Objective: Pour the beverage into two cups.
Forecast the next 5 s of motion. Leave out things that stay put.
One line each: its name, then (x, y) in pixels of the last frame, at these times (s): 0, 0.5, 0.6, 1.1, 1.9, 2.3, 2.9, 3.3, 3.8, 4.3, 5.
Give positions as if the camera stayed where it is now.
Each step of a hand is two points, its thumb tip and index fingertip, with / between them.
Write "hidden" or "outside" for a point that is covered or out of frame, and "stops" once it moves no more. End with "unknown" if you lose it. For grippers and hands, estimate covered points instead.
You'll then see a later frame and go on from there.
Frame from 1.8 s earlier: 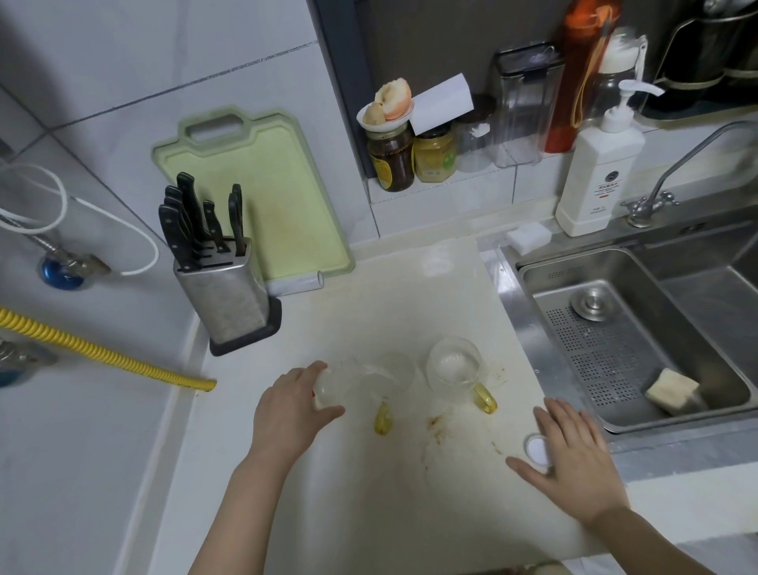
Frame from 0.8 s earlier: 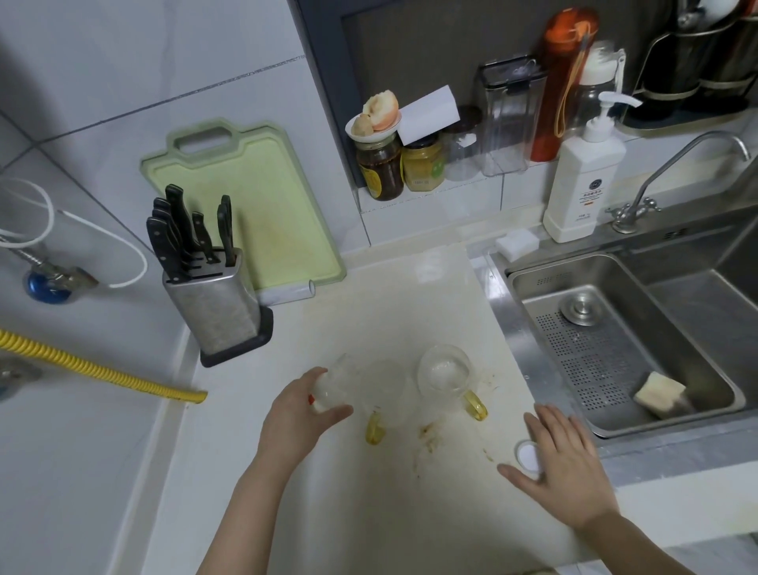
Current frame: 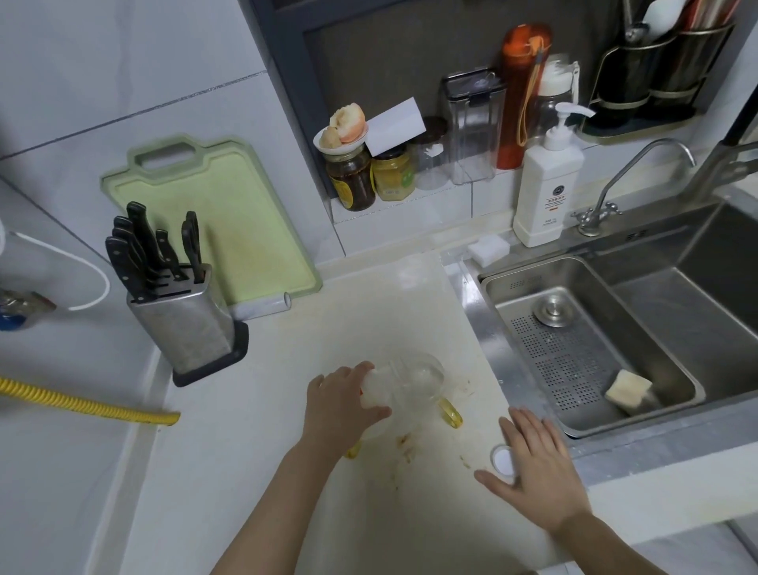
small clear plastic beverage bottle: (373, 388) (372, 384) (371, 383) (364, 379) (362, 377) (363, 377) (369, 384) (375, 389) (365, 408) (361, 451) (355, 479)
white bottle cap: (506, 461) (506, 461) (506, 461) (506, 461) (506, 461) (506, 461) (506, 461) (506, 461) (493, 440) (407, 425) (382, 456)
left hand: (391, 402)/(372, 361) (388, 398)/(372, 357) (387, 398)/(371, 357) (377, 393)/(361, 351) (375, 390)/(361, 348) (374, 392)/(361, 348) (385, 398)/(366, 357) (394, 403)/(369, 363) (389, 425)/(362, 383) (388, 483)/(362, 412) (387, 512)/(368, 427)
right hand: (479, 473)/(508, 439) (479, 472)/(507, 437) (479, 473)/(508, 437) (479, 467)/(508, 440) (479, 473)/(508, 436) (479, 473)/(507, 437) (482, 476)/(507, 443) (488, 474)/(503, 448) (480, 449)/(479, 428) (401, 452)/(385, 412) (366, 477)/(382, 448)

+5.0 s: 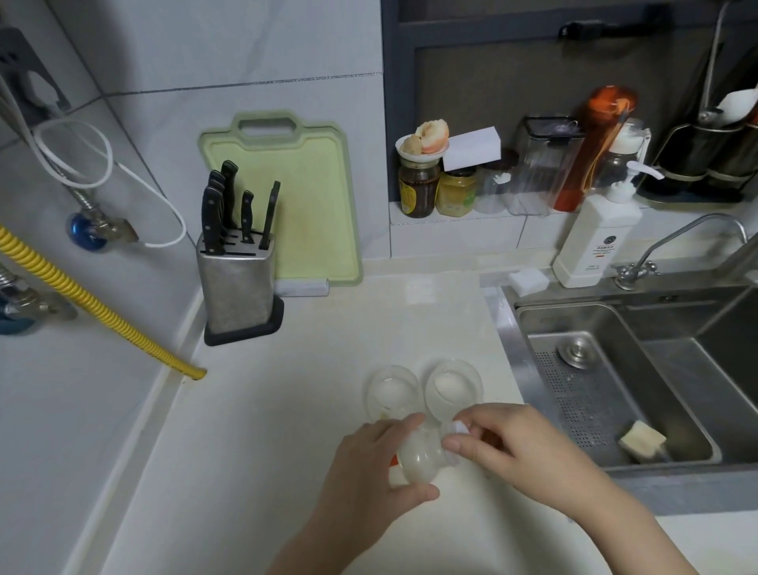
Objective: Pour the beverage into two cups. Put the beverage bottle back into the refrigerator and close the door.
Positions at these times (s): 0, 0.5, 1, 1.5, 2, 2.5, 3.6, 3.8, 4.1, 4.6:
small clear plastic beverage bottle: (419, 453) (427, 452) (471, 458) (480, 486) (478, 481) (496, 505) hidden hidden hidden hidden
white bottle cap: (457, 434) (463, 435) (494, 435) (497, 476) (494, 471) (501, 480) hidden hidden hidden hidden
left hand: (441, 491)/(428, 410) (446, 493)/(437, 420) (493, 493)/(474, 423) (492, 502)/(494, 467) (484, 499)/(490, 458) (482, 500)/(482, 453) outside outside unknown
right hand: (448, 447)/(447, 430) (454, 462)/(449, 426) (473, 438)/(494, 431) (479, 478)/(502, 464) (476, 475)/(500, 452) outside/(593, 547) unknown

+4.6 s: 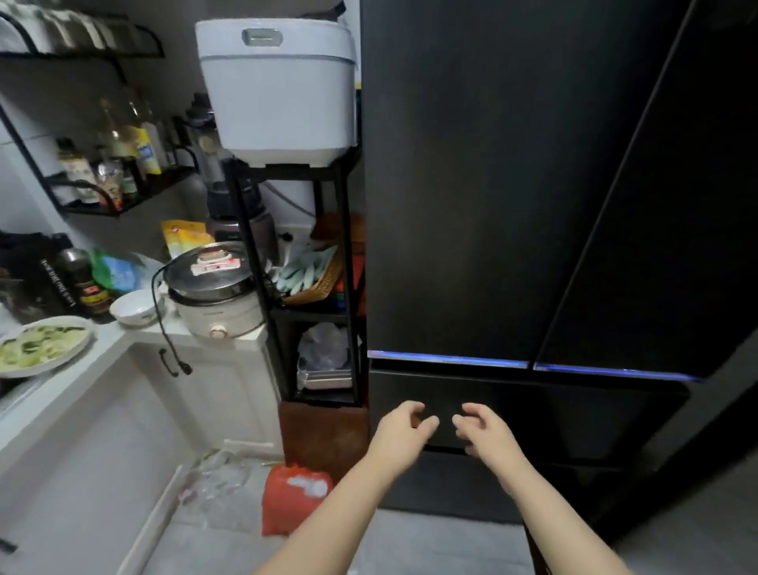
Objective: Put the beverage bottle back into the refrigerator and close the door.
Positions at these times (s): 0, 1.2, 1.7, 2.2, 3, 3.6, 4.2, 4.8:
dark gray refrigerator door: (491, 178) (463, 180) (462, 187) (478, 181) (477, 136) (468, 108) (352, 52) (327, 57)
left hand: (436, 418)/(423, 405) (453, 325)/(460, 351) (452, 330)/(467, 351) (466, 337)/(430, 353) (537, 345)/(555, 269) (499, 325)/(471, 254) (343, 288)/(294, 220) (217, 276)/(146, 203)
right hand: (453, 420)/(459, 410) (516, 339)/(503, 360) (516, 344)/(502, 363) (511, 383)/(500, 403) (572, 347)/(611, 303) (538, 337)/(558, 291) (395, 300)/(414, 219) (283, 296)/(290, 214)

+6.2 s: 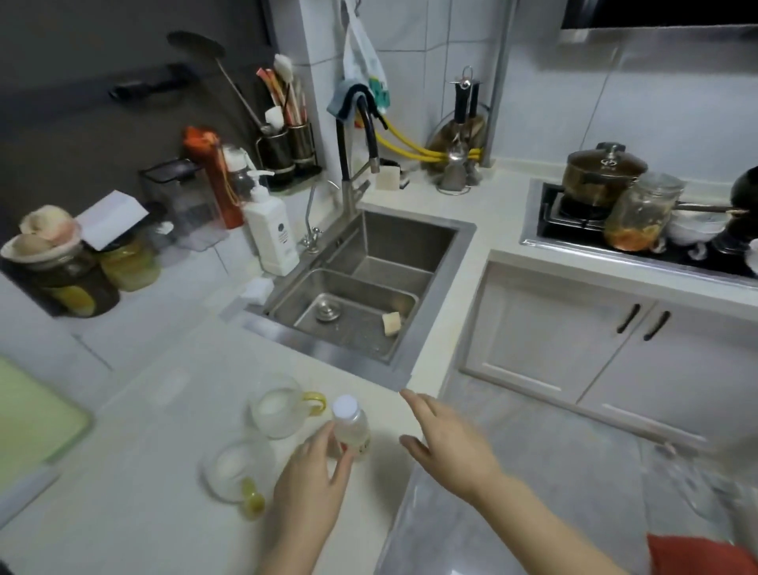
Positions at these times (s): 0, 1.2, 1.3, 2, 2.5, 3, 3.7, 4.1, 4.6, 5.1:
small clear plastic beverage bottle: (351, 429) (674, 543) outside hidden hidden hidden hidden hidden hidden hidden
white bottle cap: (346, 408) (718, 530) outside hidden hidden hidden hidden hidden hidden hidden
left hand: (356, 449)/(340, 418) (641, 541)/(636, 473) outside/(717, 531) unknown
right hand: (400, 428)/(401, 382) (684, 535)/(716, 490) outside unknown

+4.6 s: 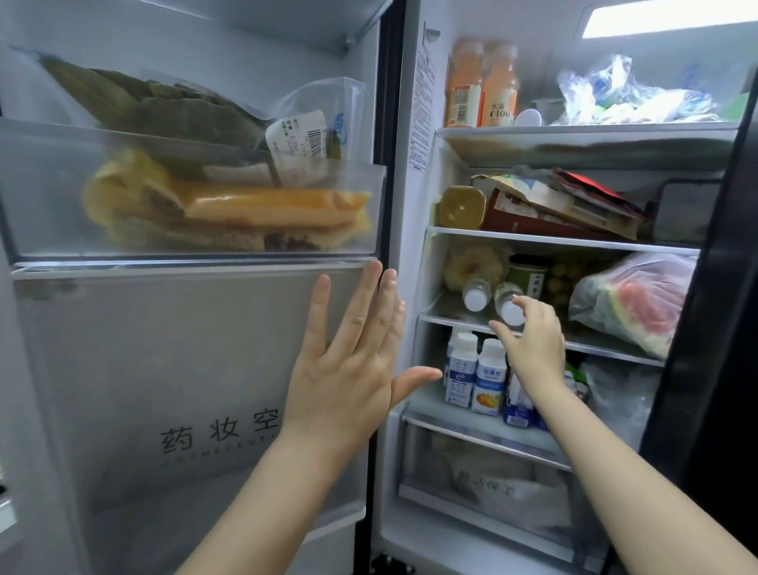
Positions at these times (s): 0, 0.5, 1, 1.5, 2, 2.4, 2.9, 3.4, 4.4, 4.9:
dark gray refrigerator door: (195, 267) (195, 267) (203, 268) (186, 270) (191, 353) (388, 482) (670, 424) (579, 307) (521, 273) (507, 336)
left hand: (427, 359)/(382, 291) (302, 422)/(294, 367) outside outside outside outside outside/(482, 540) (614, 520)/(646, 435) (591, 455)/(624, 378) (516, 467)/(562, 419)
right hand: (494, 320)/(516, 300) (316, 466)/(348, 403) (49, 540)/(121, 424) (78, 563)/(141, 439) outside/(322, 553) outside outside outside/(722, 505) (614, 487)/(671, 412) (627, 497)/(674, 417)

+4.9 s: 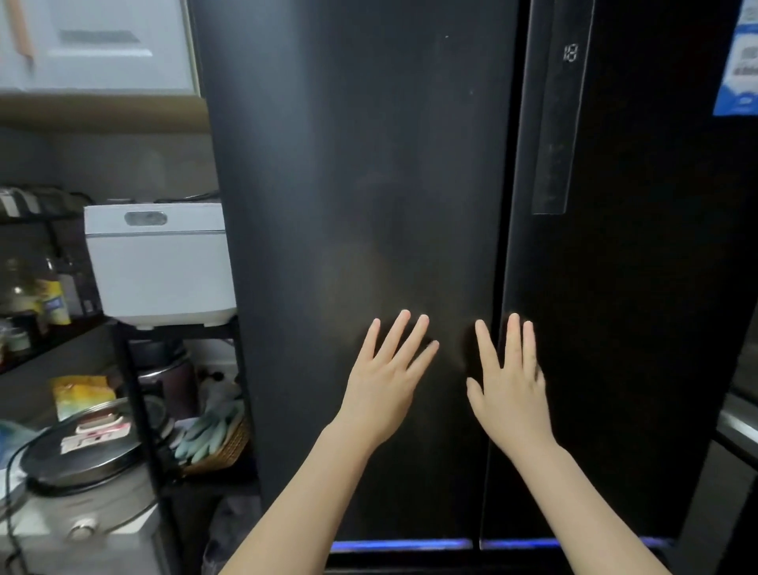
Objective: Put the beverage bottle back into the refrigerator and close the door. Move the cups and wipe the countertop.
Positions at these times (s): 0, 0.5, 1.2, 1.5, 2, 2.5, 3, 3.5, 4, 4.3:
left hand: (400, 388)/(425, 341) (318, 513)/(331, 459) outside outside unknown
right hand: (471, 383)/(488, 319) (388, 538)/(383, 473) outside outside unknown

